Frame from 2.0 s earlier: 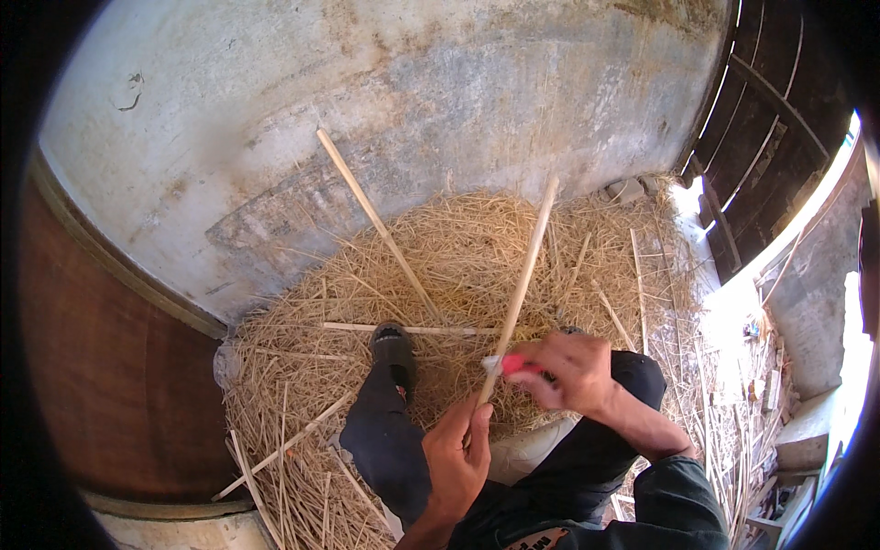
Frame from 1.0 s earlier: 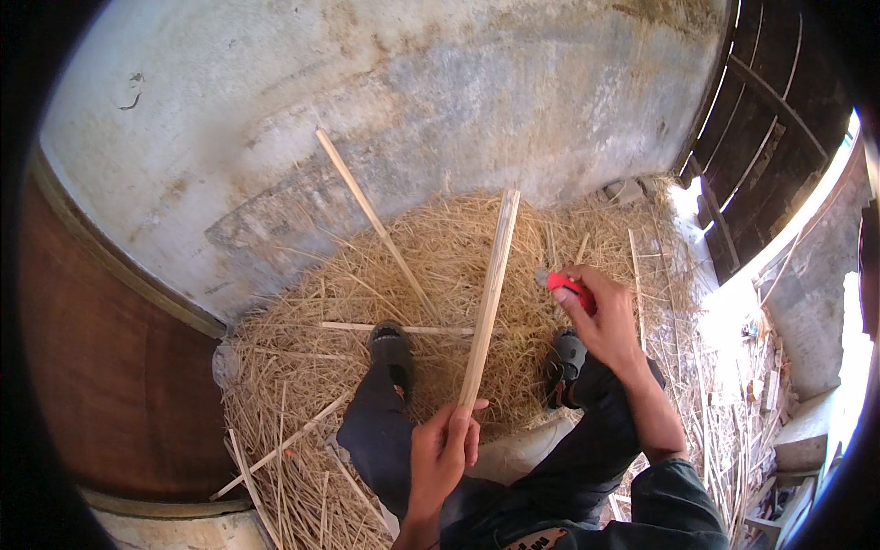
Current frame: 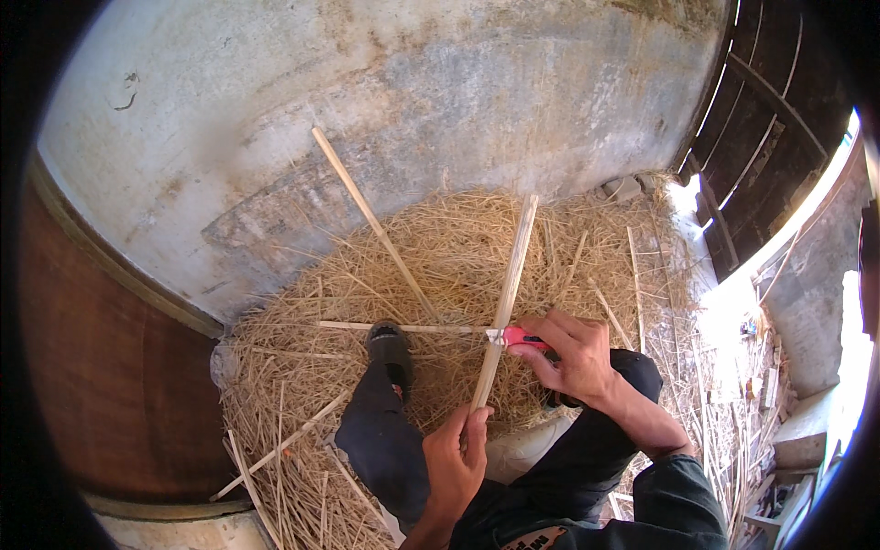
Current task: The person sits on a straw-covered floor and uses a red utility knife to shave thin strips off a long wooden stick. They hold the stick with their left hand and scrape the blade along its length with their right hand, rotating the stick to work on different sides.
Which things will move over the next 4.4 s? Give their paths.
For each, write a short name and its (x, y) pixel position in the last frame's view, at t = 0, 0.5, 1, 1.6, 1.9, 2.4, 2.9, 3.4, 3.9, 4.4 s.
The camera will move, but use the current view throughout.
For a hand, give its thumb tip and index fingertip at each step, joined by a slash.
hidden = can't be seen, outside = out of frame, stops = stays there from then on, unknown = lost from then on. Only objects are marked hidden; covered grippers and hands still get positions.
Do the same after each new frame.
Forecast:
long flat wooden stick: (503, 316) (503, 358) (509, 318) (525, 315) (507, 304) (512, 305) (513, 318) (520, 376) (495, 328) (501, 318)
red utility knife: (525, 338) (585, 273) (567, 307) (550, 323) (528, 356) (519, 367) (529, 357) (615, 251) (530, 352) (518, 363)
left hand: (482, 412)/(487, 412) (476, 444)/(487, 445) (485, 415)/(497, 409) (495, 385)/(509, 398) (489, 379)/(492, 387) (492, 389)/(489, 386) (487, 402)/(486, 408) (489, 441)/(490, 452) (475, 400)/(488, 421) (480, 393)/(491, 416)
right hand: (517, 344)/(521, 327) (571, 275)/(574, 263) (539, 315)/(534, 291) (528, 339)/(529, 319) (517, 372)/(522, 344) (510, 382)/(515, 352) (515, 370)/(523, 345) (595, 259)/(600, 245) (517, 365)/(522, 339) (509, 379)/(515, 349)

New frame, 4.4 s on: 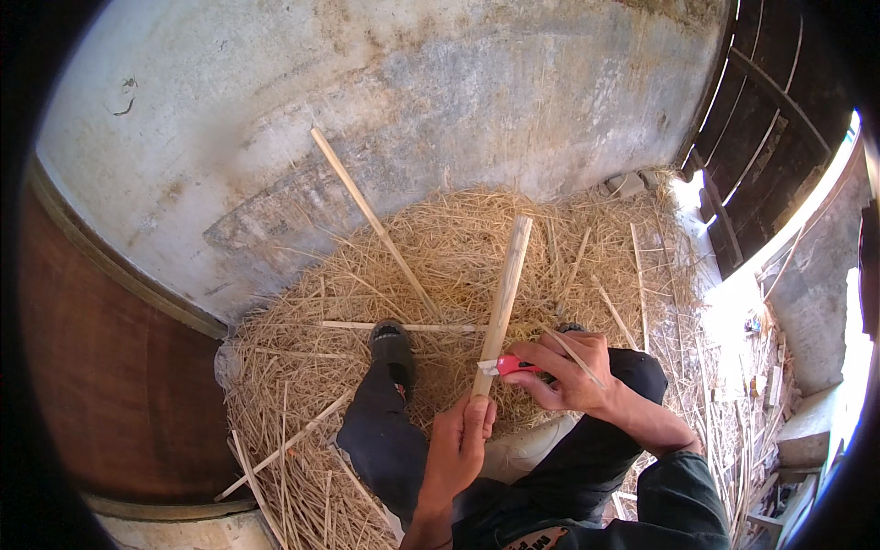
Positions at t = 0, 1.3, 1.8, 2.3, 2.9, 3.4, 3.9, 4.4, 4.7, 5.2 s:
long flat wooden stick: (500, 319) (481, 349) (496, 323) (501, 324) (522, 393) (495, 343) (497, 326) (501, 360) (508, 383) (486, 333)
red utility knife: (517, 364) (535, 309) (509, 370) (516, 366) (612, 243) (566, 303) (510, 364) (552, 305) (611, 238) (515, 357)
left hand: (480, 395)/(491, 418) (461, 420)/(472, 440) (475, 401)/(485, 421) (480, 406)/(485, 422) (485, 452)/(488, 469) (473, 414)/(478, 437) (479, 404)/(481, 415) (477, 427)/(478, 438) (476, 444)/(478, 456) (469, 409)/(476, 410)
right hand: (508, 381)/(514, 351) (527, 325)/(530, 301) (501, 384)/(505, 356) (506, 379)/(512, 354) (594, 248)/(601, 233) (546, 316)/(553, 293) (503, 376)/(507, 351) (536, 317)/(543, 297) (586, 253)/(592, 240) (507, 366)/(510, 343)

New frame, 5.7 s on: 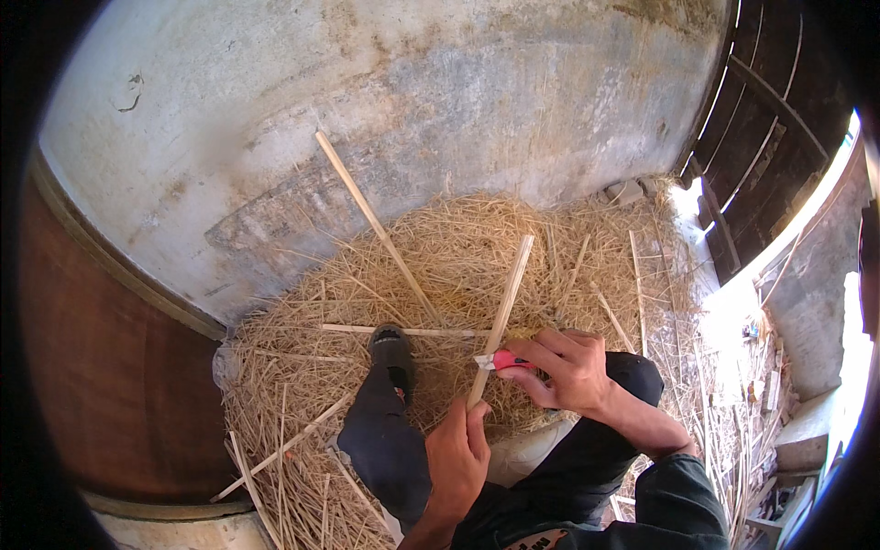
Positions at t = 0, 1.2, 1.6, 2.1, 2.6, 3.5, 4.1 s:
long flat wooden stick: (498, 330) (499, 323) (515, 357) (497, 330) (502, 329) (500, 327) (497, 376)
red utility knife: (513, 362) (510, 364) (579, 276) (519, 358) (524, 350) (510, 372) (577, 269)
left hand: (476, 409)/(479, 405) (477, 402)/(481, 385) (485, 427)/(488, 411) (481, 406)/(473, 399) (484, 403)/(481, 393) (478, 403)/(486, 391) (469, 439)/(491, 439)
right hand: (503, 372)/(507, 351) (501, 381)/(506, 352) (561, 283)/(565, 271) (509, 370)/(512, 347) (510, 367)/(514, 344) (500, 384)/(505, 360) (570, 278)/(572, 263)

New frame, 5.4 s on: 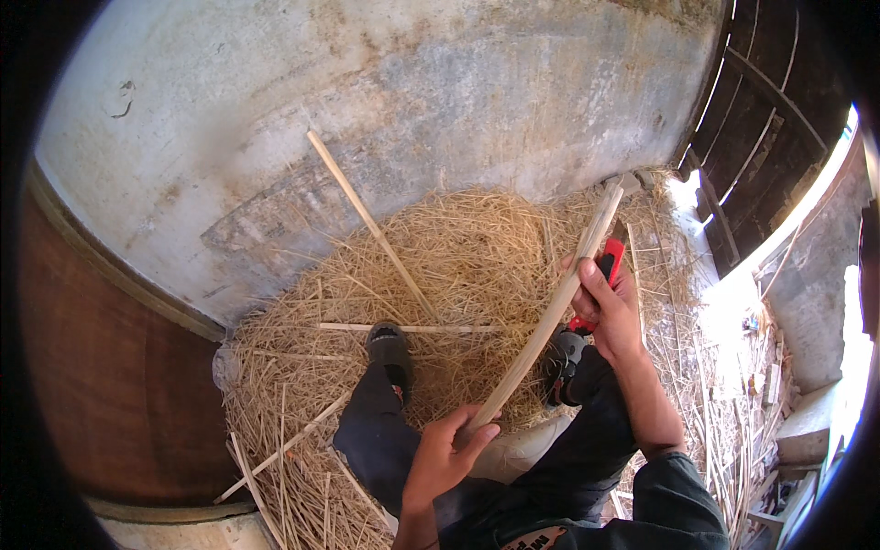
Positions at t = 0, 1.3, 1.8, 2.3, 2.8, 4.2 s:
long flat wooden stick: (553, 316) (532, 302) (502, 283) (504, 283) (556, 339) (535, 327)
red utility knife: (604, 272) (584, 271) (515, 357) (511, 358) (621, 244) (587, 264)
left hand: (495, 423)/(493, 411) (496, 413)/(489, 420) (479, 395)/(470, 399) (484, 397)/(473, 403) (496, 445)/(493, 450) (487, 435)/(483, 456)
right hand: (586, 260)/(559, 262) (567, 279)/(572, 260) (506, 369)/(508, 343) (500, 370)/(502, 343) (604, 243)/(605, 231) (562, 281)/(566, 264)

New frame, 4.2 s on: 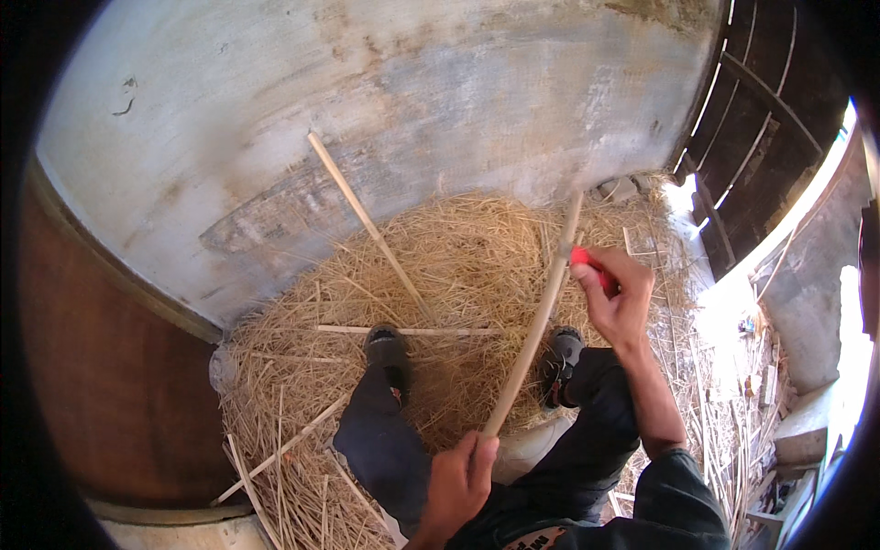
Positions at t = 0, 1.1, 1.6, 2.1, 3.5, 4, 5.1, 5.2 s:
long flat wooden stick: (538, 327) (506, 291) (511, 329) (508, 353) (517, 306) (541, 356) (526, 300) (526, 299)
red utility knife: (590, 265) (516, 354) (548, 309) (585, 216) (535, 350) (611, 236) (534, 370) (537, 368)
left hand: (490, 434)/(485, 455) (475, 410)/(475, 428) (474, 439)/(472, 454) (460, 461)/(459, 469) (483, 429)/(474, 450) (489, 463)/(478, 472) (492, 421)/(479, 435) (491, 426)/(478, 440)
right hand: (565, 282)/(570, 265) (507, 365)/(508, 346) (536, 314)/(542, 296) (570, 220)/(577, 213) (530, 350)/(533, 328) (595, 238)/(600, 227) (519, 384)/(524, 362) (536, 361)/(541, 341)

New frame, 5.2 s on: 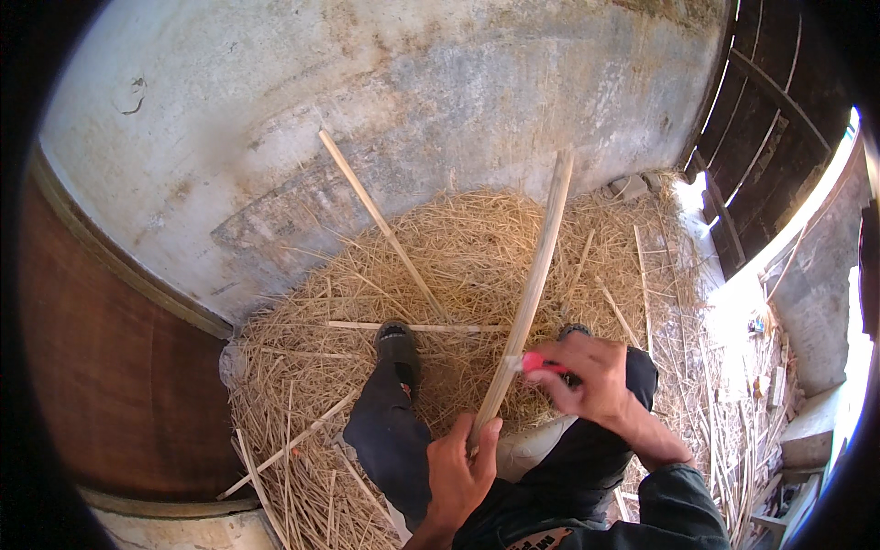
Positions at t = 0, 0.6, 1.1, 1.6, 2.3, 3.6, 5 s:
long flat wooden stick: (532, 296) (516, 327) (531, 355) (515, 337) (525, 290) (531, 327) (532, 339)
red utility knife: (543, 364) (597, 292) (572, 314) (550, 314) (539, 357) (566, 334) (580, 315)
left hand: (497, 423)/(484, 436) (486, 437)/(476, 447) (493, 425)/(509, 429) (477, 409)/(504, 417) (493, 391)/(498, 379) (494, 423)/(481, 408) (482, 445)/(475, 428)
right hand: (542, 357)/(547, 337) (570, 294)/(572, 280) (545, 313)/(534, 316) (545, 318)/(542, 330) (520, 371)/(524, 346) (549, 339)/(553, 320) (570, 311)/(573, 292)

